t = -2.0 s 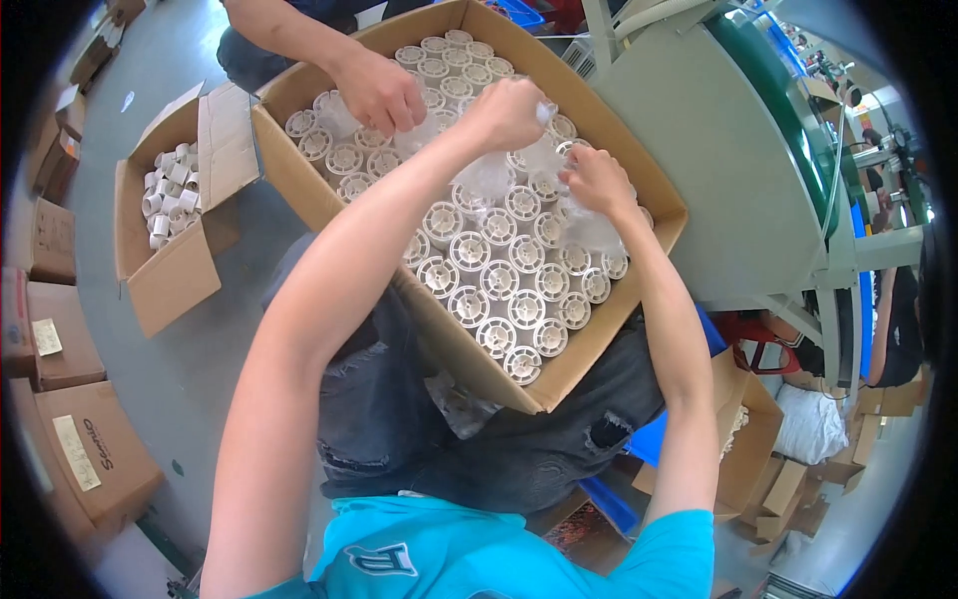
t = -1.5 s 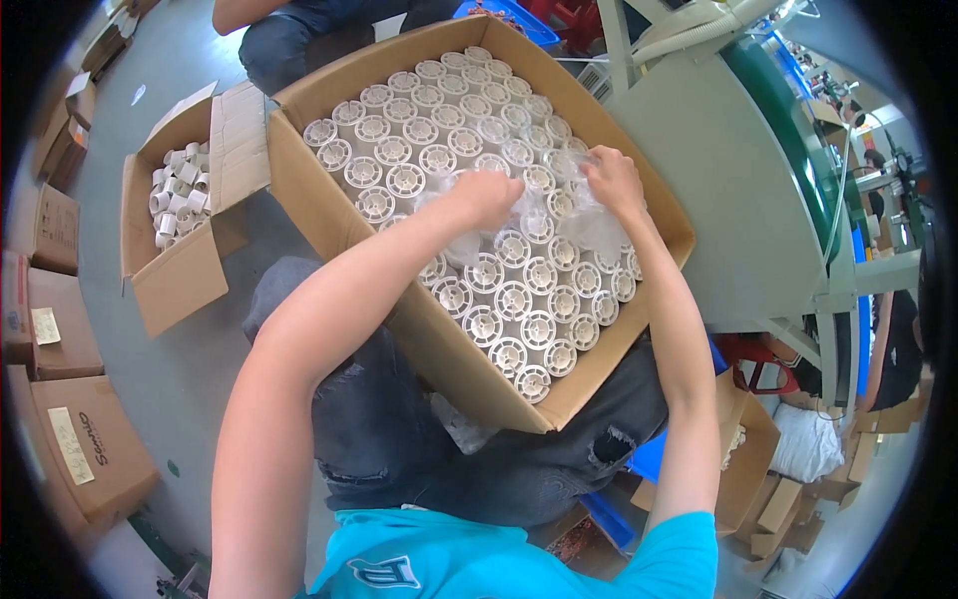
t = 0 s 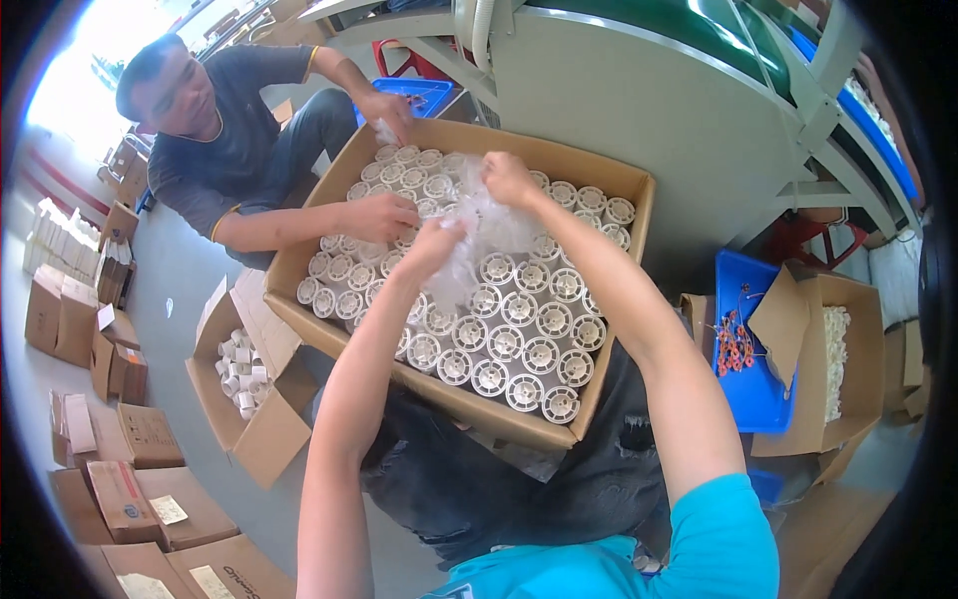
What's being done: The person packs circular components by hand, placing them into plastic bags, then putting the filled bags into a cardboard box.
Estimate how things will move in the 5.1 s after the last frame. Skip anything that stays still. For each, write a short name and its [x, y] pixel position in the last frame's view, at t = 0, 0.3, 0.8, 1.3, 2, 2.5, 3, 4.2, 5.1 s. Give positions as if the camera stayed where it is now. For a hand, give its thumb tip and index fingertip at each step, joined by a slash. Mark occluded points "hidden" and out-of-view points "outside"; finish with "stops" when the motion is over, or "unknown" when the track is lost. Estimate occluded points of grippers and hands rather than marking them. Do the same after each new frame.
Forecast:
bunch of clear plastic bags: [501, 222] [536, 225] [523, 233] [534, 258] [496, 294] [501, 331] [489, 373] [454, 304] [486, 282]
small bunch of clear plastic bags: [452, 273] [440, 271] [433, 286] [418, 309] [423, 339] [387, 319] [399, 326] [369, 342] [410, 305]
left hand: [471, 228]/[472, 230] [457, 253]/[450, 245] [453, 261]/[441, 249] [436, 289]/[428, 280] [449, 331]/[447, 311] [425, 288]/[427, 284] [441, 287]/[441, 281] [398, 338]/[398, 324] [437, 279]/[427, 261]
right hand: [495, 180]/[495, 175] [506, 181]/[507, 172] [501, 195]/[498, 189] [477, 228]/[470, 215] [443, 267]/[443, 257] [442, 319]/[433, 313] [436, 356]/[436, 350] [417, 267]/[412, 265] [458, 243]/[455, 239]

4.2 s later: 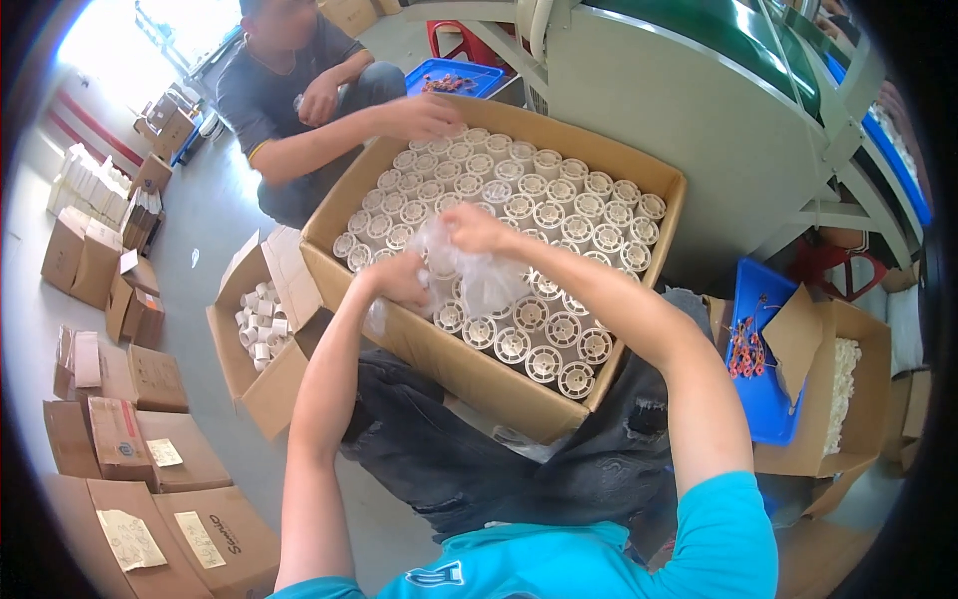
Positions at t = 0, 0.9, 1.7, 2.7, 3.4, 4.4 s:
bunch of clear plastic bags: [479, 276] [511, 260] [540, 223] [531, 165] [538, 145] [517, 190]
small bunch of clear plastic bags: [392, 304] [436, 274] [458, 280] [452, 197] hidden hidden
left hand: [421, 302]/[422, 290] [464, 252]/[457, 235] [472, 241]/[455, 232] [434, 180]/[430, 179] [513, 138]/[496, 137] [440, 117]/[449, 113]
right hand: [447, 236]/[443, 235] [487, 220]/[486, 216] [511, 182]/[511, 176] [521, 115]/[510, 111] [528, 135]/[533, 134] [489, 162]/[485, 151]

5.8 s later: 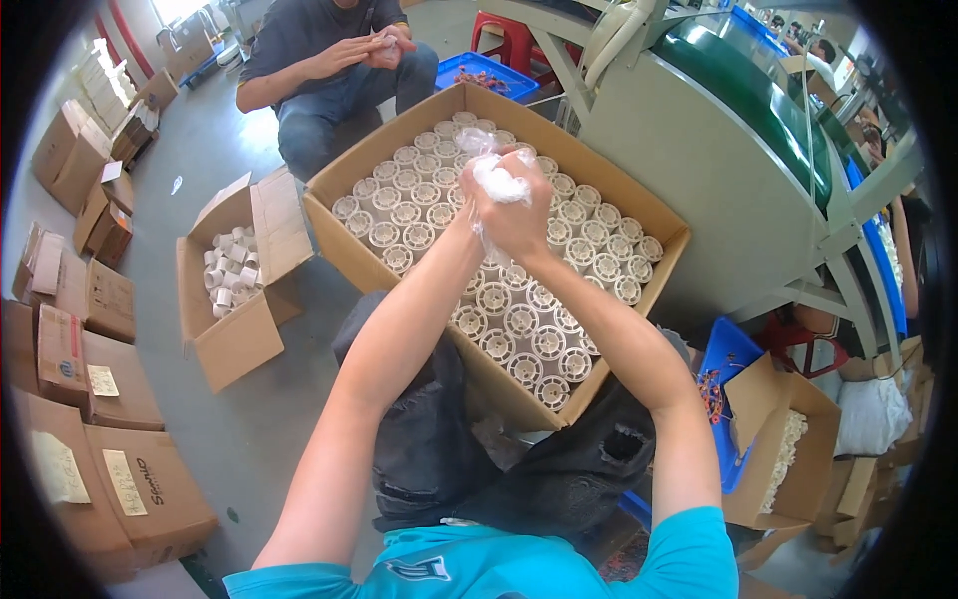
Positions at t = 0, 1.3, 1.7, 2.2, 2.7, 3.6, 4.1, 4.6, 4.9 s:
bunch of clear plastic bags: [498, 180] [447, 167] [491, 166] [597, 182] [548, 198] [596, 183] [625, 184] [615, 184] [597, 202]
left hand: [488, 159]/[503, 159] [541, 211]/[544, 216] [564, 206]/[565, 213] [569, 187]/[579, 191] [544, 171]/[558, 173] [549, 161]/[547, 150] [550, 157]/[540, 133] [530, 151]/[525, 143] [559, 164]/[558, 159]
right hand: [479, 174]/[492, 176] [467, 112]/[425, 130] [469, 140]/[464, 128] [587, 172]/[593, 165] [513, 200]/[531, 190] [569, 177]/[574, 168] [603, 172]/[610, 167] [589, 175]/[594, 174] [590, 167]/[568, 174]

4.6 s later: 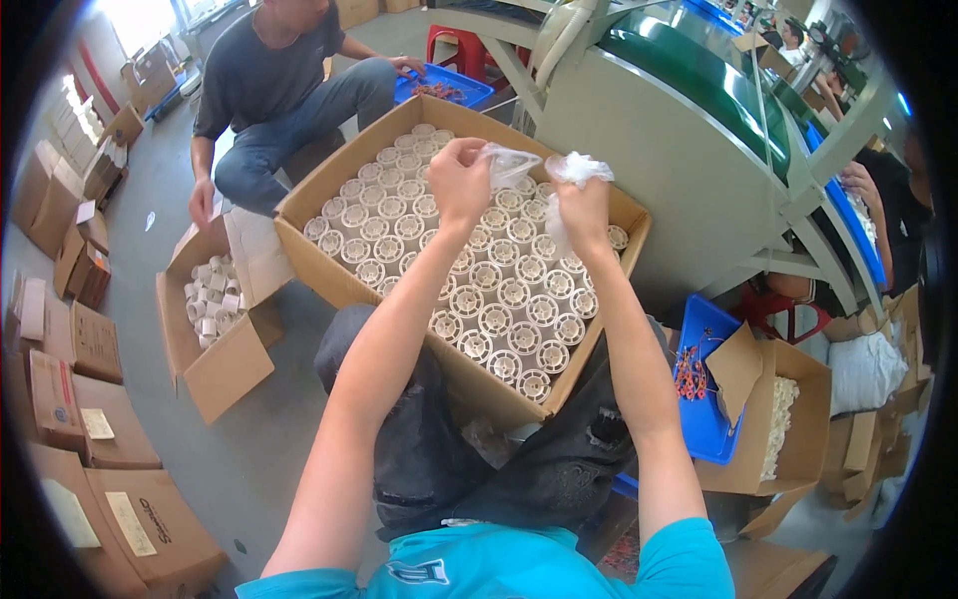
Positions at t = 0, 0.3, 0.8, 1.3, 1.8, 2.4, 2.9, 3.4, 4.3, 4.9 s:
bunch of clear plastic bags: [575, 177] [559, 196] [544, 190] [542, 193] [573, 222] [558, 199] [549, 186] [565, 173] [580, 160] [568, 157]
left hand: [490, 154]/[484, 147] [519, 164]/[517, 159] [508, 160]/[510, 158] [540, 170]/[537, 166] [557, 184]/[551, 176] [545, 179]/[542, 175] [533, 183]/[535, 165] [559, 206]/[563, 190] [579, 219]/[580, 207] [549, 179]/[545, 147]
right hand: [549, 171]/[554, 169] [548, 163]/[528, 172] [531, 180]/[515, 173] [532, 195]/[522, 182] [558, 187]/[546, 186] [569, 157]/[550, 168] [586, 155]/[555, 156] [569, 179]/[558, 161] [581, 184]/[575, 158] [571, 184]/[573, 146]

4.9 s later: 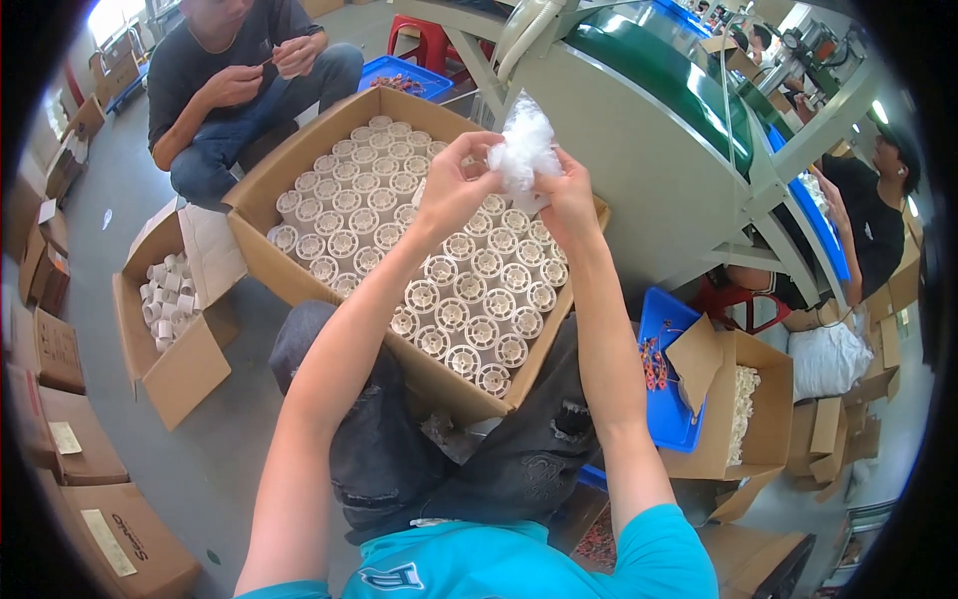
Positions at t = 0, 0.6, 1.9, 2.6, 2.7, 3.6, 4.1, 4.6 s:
bunch of clear plastic bags: [524, 150] [541, 153] [524, 152] [517, 150] [515, 150] [519, 161] [543, 184] hidden
left hand: [503, 172]/[500, 140] [513, 183]/[539, 166] [510, 177]/[511, 164] [496, 177]/[500, 149] [507, 187]/[519, 165] [523, 211]/[530, 159] [531, 234]/[529, 149] [462, 160]/[512, 159]
right hand: [526, 177]/[529, 139] [556, 168]/[537, 145] [541, 158]/[526, 138] [530, 160]/[520, 134] [532, 160]/[530, 139] [528, 165]/[537, 142] [548, 171]/[547, 162] [478, 168]/[485, 161]

